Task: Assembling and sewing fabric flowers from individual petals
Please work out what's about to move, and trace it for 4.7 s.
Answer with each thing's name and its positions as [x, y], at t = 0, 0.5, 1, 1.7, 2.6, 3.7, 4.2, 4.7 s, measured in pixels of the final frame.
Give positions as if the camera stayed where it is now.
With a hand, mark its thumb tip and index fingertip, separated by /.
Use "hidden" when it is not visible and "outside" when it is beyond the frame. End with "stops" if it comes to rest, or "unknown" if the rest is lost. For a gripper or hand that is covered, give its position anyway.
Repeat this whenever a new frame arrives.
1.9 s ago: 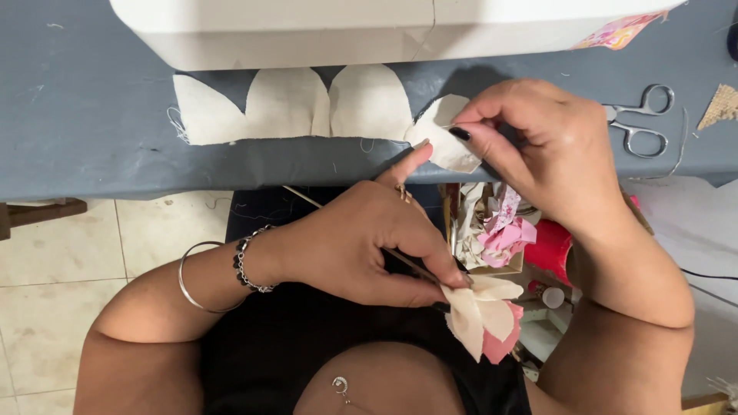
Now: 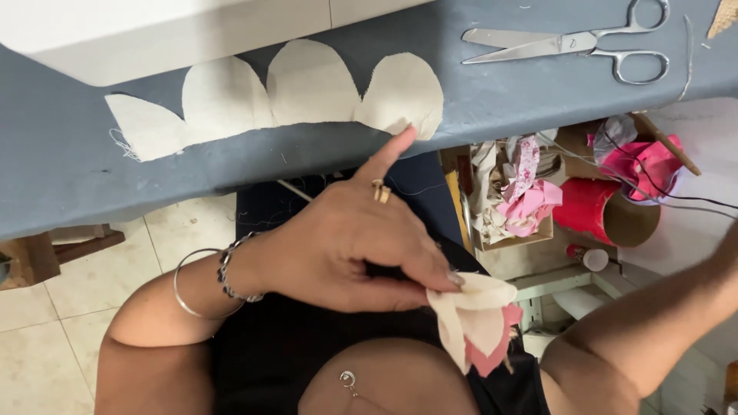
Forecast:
pink and cream fabric flower on a stick: [475, 323] [488, 327] [426, 334] [285, 217] [304, 227] [282, 220] [351, 206] [58, 342]
metal scissors: [582, 43] [581, 45] [619, 203] [427, 242] [404, 254] [670, 200] [533, 287] [684, 60]
left hand: [436, 294]/[445, 288] [449, 299]/[456, 297] [392, 309]/[392, 295] [273, 203]/[254, 207] [280, 223]/[268, 213] [262, 237]/[259, 216] [330, 209]/[349, 170] [50, 316]/[115, 315]

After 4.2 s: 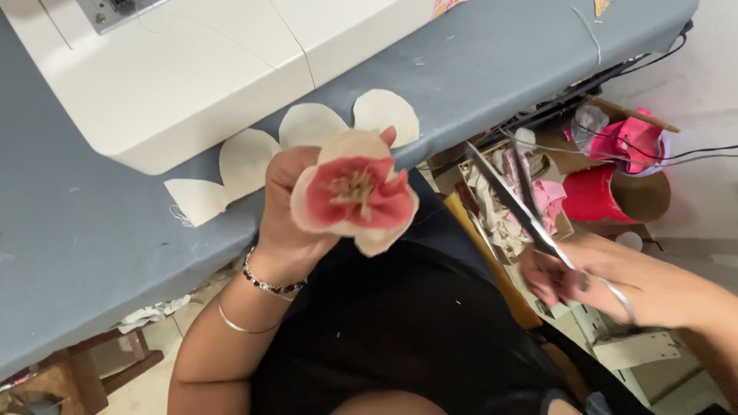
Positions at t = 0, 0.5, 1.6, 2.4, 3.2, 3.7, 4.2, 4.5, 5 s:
pink and cream fabric flower on a stick: [354, 193] [145, 359] [183, 378] [171, 414] outside outside [145, 333] [167, 362] [168, 375]
metal scissors: [542, 236] [583, 22] [353, 100] [554, 13] [430, 177] [306, 340] [253, 320] [279, 303] [284, 294]
left hand: [338, 199]/[344, 164] [135, 342]/[186, 325] [157, 377]/[183, 361] [207, 385]/[183, 392] outside outside [114, 345]/[139, 321] [140, 367]/[141, 339] [136, 380]/[158, 352]
right hand: [582, 274]/[563, 293] [587, 52]/[609, 61] [276, 211]/[256, 192] [608, 14]/outside unknown

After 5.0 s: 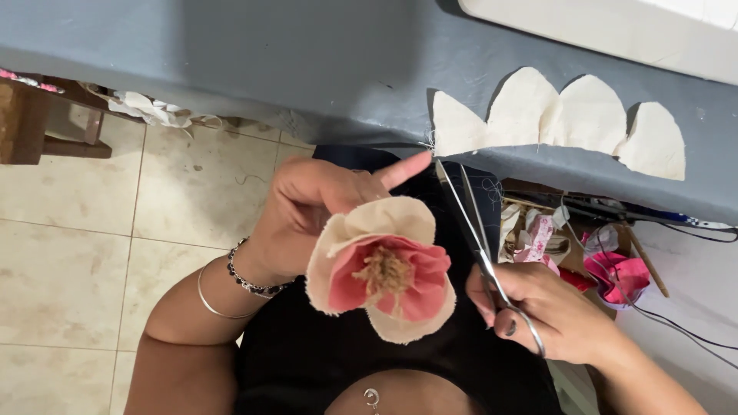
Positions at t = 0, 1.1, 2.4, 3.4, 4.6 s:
pink and cream fabric flower on a stick: [381, 271] [336, 283] [683, 152] [645, 146] outside
metal scissors: [484, 259] [460, 241] [585, 282] [518, 249] hidden
cream strip of four sewn petals: [553, 118] [553, 118] [716, 164] [683, 133] [612, 119]
left hand: [352, 253]/[363, 233] [326, 238]/[317, 246] [594, 171]/[601, 148] [570, 175]/[577, 149] [96, 303]/[72, 268]
right hand: [503, 317]/[493, 321] [448, 293]/[460, 287] [574, 329]/[559, 317] [490, 285]/[493, 286] [490, 248]/[481, 236]

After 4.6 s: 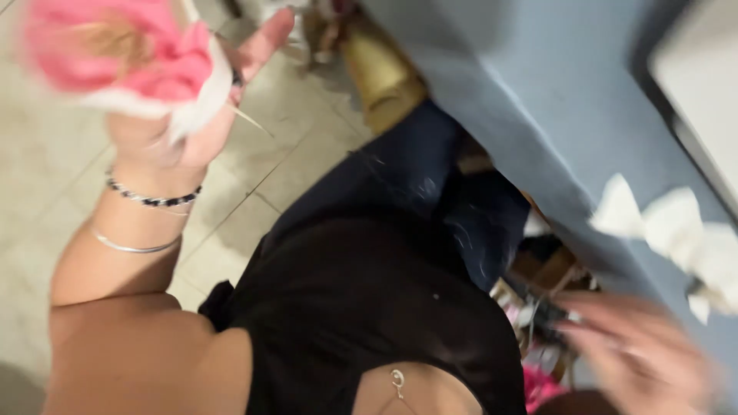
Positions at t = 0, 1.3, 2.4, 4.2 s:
pink and cream fabric flower on a stick: [127, 58] [191, 114] outside outside
long white fabric scrap: hidden [294, 17] outside [251, 110]
left hand: [231, 115]/[245, 71] [189, 125]/[202, 117] outside outside
right hand: [535, 286]/[529, 273] [291, 7]/outside [240, 65]/[250, 36] [278, 163]/[278, 124]

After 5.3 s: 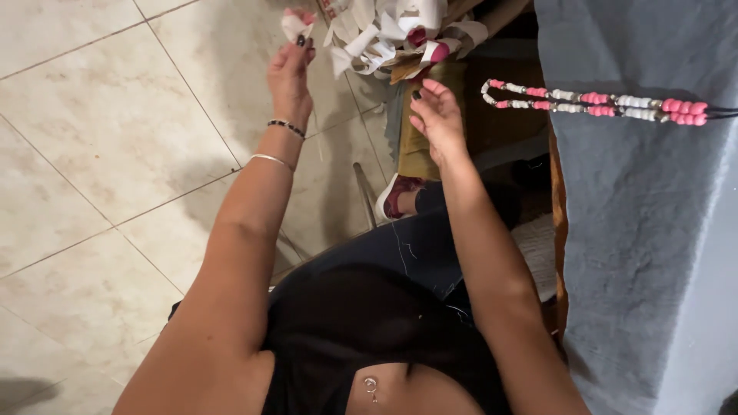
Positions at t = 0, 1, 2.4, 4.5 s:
pink and cream fabric flower on a stick: [299, 25] outside outside [184, 403]
long white fabric scrap: [367, 46] [367, 46] outside hidden
left hand: [307, 43]/[304, 38] outside outside outside/[227, 378]
right hand: [414, 98]/[424, 81] [402, 125]/[403, 104] outside unknown

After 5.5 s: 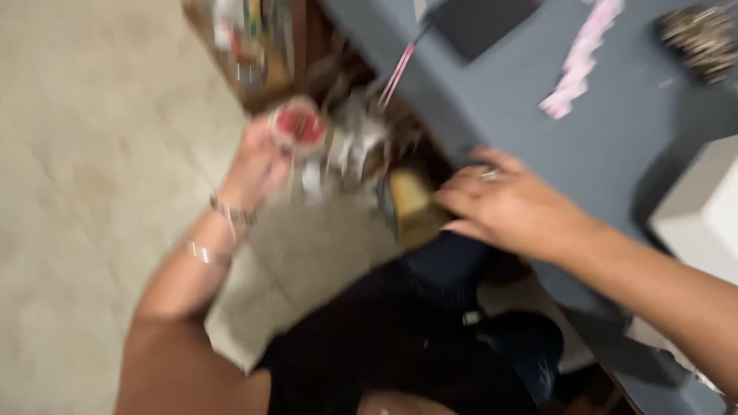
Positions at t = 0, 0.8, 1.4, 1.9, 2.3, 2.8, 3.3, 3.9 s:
pink and cream fabric flower on a stick: [297, 126] [319, 123] [357, 159] [491, 241] [539, 239] [404, 150] [461, 197] [458, 210]
left hand: [288, 133]/[287, 120] [368, 134]/[363, 131] [348, 162]/[349, 158] [477, 248]/[482, 228] [517, 251]/[518, 229] [394, 183]/[387, 163] [443, 212]/[433, 194] [451, 221]/[434, 210]
right hand: [439, 233]/[439, 205] [453, 242]/[449, 223] [459, 240]/[451, 230] [522, 302]/[539, 264] [547, 334]/[622, 281] [482, 329]/[550, 215] [465, 240]/[491, 215] [469, 228]/[489, 214]

